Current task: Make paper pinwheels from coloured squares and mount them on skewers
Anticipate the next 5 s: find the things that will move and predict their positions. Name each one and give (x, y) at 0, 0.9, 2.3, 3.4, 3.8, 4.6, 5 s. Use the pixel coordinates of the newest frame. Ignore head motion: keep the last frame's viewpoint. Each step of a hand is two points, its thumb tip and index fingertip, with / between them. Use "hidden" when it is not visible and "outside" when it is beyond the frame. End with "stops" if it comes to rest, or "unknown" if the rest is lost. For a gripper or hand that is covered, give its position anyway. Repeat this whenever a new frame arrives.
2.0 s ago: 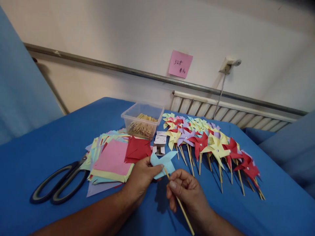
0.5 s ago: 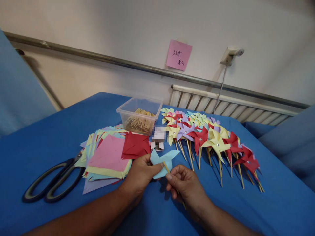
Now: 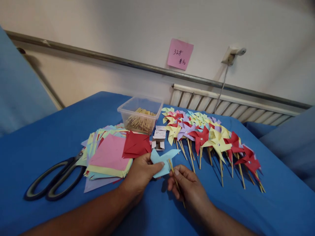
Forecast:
right hand: (173, 166)/(171, 176) (170, 170)/(171, 179) (169, 172)/(172, 179) (168, 174)/(173, 180) (169, 172)/(173, 179) stops

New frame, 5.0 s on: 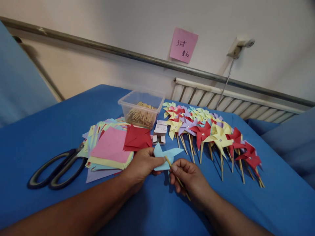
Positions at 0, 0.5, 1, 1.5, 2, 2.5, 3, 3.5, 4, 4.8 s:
light blue paper pinwheel: (166, 157) (167, 158) (166, 157) (166, 158) (167, 158) (171, 152) (174, 151) (170, 159) (164, 149) (168, 145)
wooden skewer: (178, 178) (178, 179) (178, 179) (178, 178) (179, 178) (181, 172) (184, 177) (182, 183) (172, 174) (175, 169)
left hand: (169, 159)/(166, 160) (170, 159)/(166, 161) (170, 159)/(167, 161) (169, 158)/(166, 160) (169, 160)/(165, 155) (166, 150)/(166, 150) (164, 145)/(163, 143) (172, 156)/(169, 152) (166, 153)/(164, 149) (164, 151)/(157, 154)
right hand: (171, 164)/(173, 173) (170, 165)/(173, 172) (169, 166)/(173, 174) (170, 166)/(174, 174) (170, 165)/(174, 172) (174, 161)/(176, 170) (177, 156)/(177, 168) (173, 162)/(171, 173) (167, 167)/(168, 170) (171, 163)/(169, 165)

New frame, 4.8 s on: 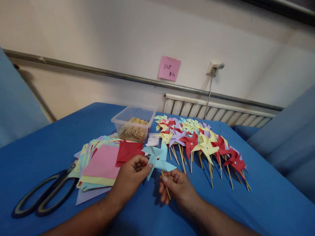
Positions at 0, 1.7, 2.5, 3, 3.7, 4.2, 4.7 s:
light blue paper pinwheel: (158, 158) (152, 158) (170, 143) stops
wooden skewer: (165, 180) hidden (173, 157) (174, 160) stops
left hand: (155, 164)/(149, 168) (155, 158)/(152, 158) (158, 166)/(156, 167) (159, 171)/(156, 173) (157, 174)/(155, 179) (132, 161)/(137, 150) (129, 152)/(125, 159)

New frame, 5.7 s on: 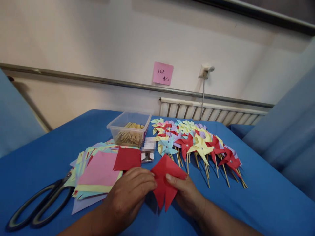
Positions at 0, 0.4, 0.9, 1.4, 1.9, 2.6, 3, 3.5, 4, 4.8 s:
slit red paper square: (166, 179) (166, 174) (159, 172) (158, 174) (156, 176) (155, 178) (155, 178) (155, 178) (156, 176) (151, 185)
left hand: (146, 190)/(160, 190) (148, 168)/(152, 166) (151, 170)/(146, 174) (151, 171)/(148, 174) (151, 174)/(147, 172) (153, 180)/(153, 171) (153, 177)/(153, 169) (153, 176)/(152, 170) (151, 174)/(150, 170) (147, 172)/(154, 172)
right hand: (170, 176)/(161, 170) (169, 172)/(164, 166) (166, 173)/(163, 175) (165, 173)/(162, 176) (161, 180)/(160, 178) (161, 178)/(163, 193) (161, 178)/(161, 186) (161, 179)/(162, 191) (160, 185)/(161, 180) (160, 184)/(160, 191)

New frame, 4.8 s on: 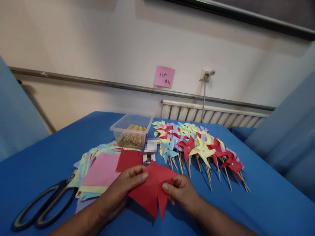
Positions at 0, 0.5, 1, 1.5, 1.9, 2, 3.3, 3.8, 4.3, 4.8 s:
slit red paper square: (154, 187) (152, 187) (154, 184) (154, 176) (151, 177) (150, 177) (150, 177) (151, 179) (152, 180) (155, 185)
left hand: (150, 174)/(156, 174) (153, 182)/(157, 179) (153, 180)/(159, 180) (141, 171)/(152, 165) (150, 174)/(158, 170) (148, 171)/(156, 170) (148, 173)/(155, 165) (155, 180)/(159, 174) unknown
right hand: (163, 186)/(163, 193) (163, 184)/(163, 187) (165, 179)/(166, 184) (166, 177)/(168, 181) (162, 183)/(163, 188) (162, 183)/(162, 189) (162, 192)/(158, 192) (163, 189)/(163, 192) (161, 188)/(162, 194) (165, 185)/(166, 175)

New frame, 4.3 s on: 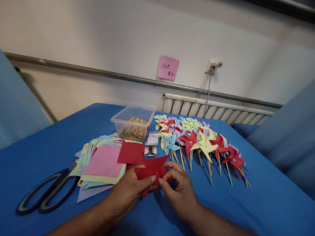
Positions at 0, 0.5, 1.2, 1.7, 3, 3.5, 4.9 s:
slit red paper square: (153, 172) (155, 177) (159, 184) (161, 177) (148, 168) (148, 168) (154, 175)
right hand: (162, 180)/(162, 186) (165, 177)/(167, 168) (161, 178)/(164, 173) (164, 173)/(168, 169) (174, 169)/(175, 167) (172, 181)/(168, 170) (163, 184)/(165, 189)

